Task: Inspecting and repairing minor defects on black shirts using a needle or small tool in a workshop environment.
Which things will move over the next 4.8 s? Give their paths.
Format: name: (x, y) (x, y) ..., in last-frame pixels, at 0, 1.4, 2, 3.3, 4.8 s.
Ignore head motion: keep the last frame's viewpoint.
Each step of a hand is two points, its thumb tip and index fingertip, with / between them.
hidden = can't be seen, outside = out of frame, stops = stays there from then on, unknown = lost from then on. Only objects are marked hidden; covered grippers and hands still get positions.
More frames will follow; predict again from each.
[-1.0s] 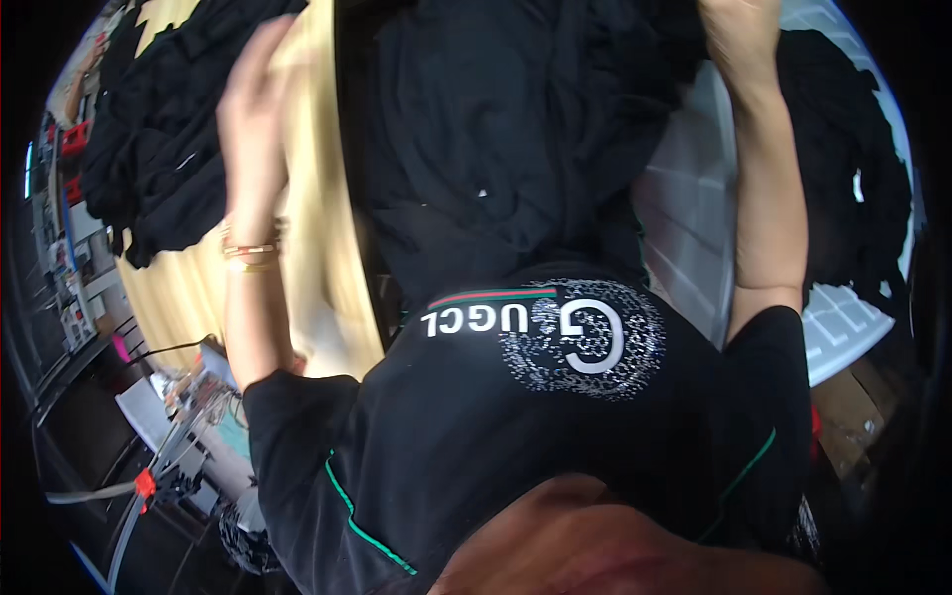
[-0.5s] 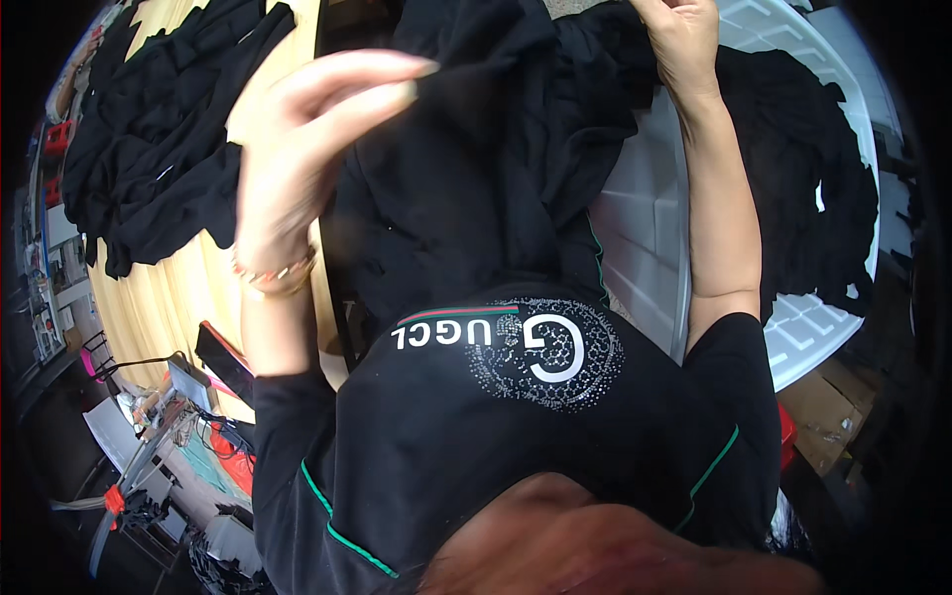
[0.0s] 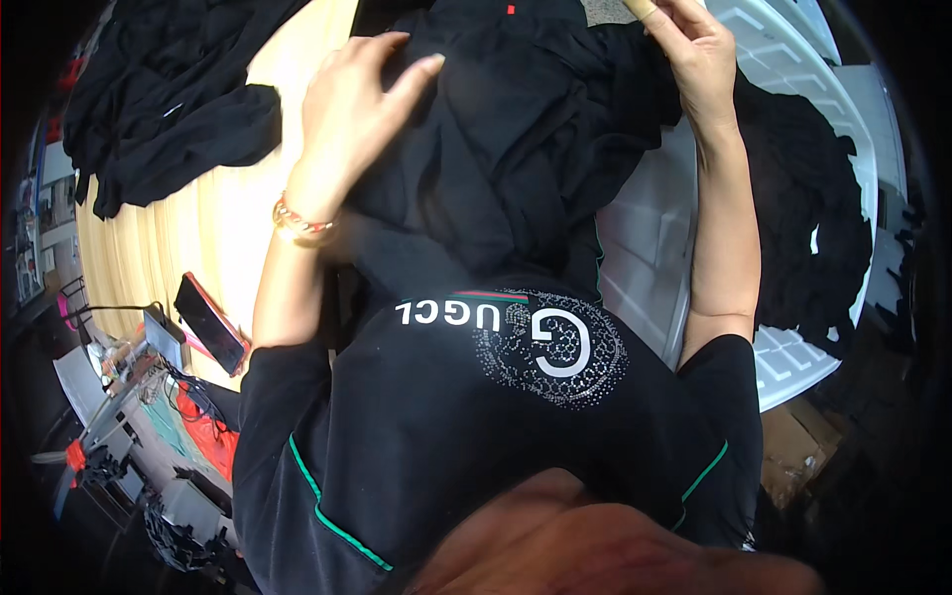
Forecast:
black shirt: (498, 126) (568, 113) (493, 131) (482, 147) (500, 149)
small thread snips: (638, 7) hidden hidden (570, 68) (731, 74)
left hand: (418, 64)/(408, 50) (497, 104)/(501, 92) (294, 25)/(298, 0) (505, 172)/(479, 137) (403, 86)/(429, 58)
right hand: (631, 6)/outside (795, 13)/outside (678, 3)/(672, 16) (568, 81)/(561, 62) (703, 81)/(691, 71)

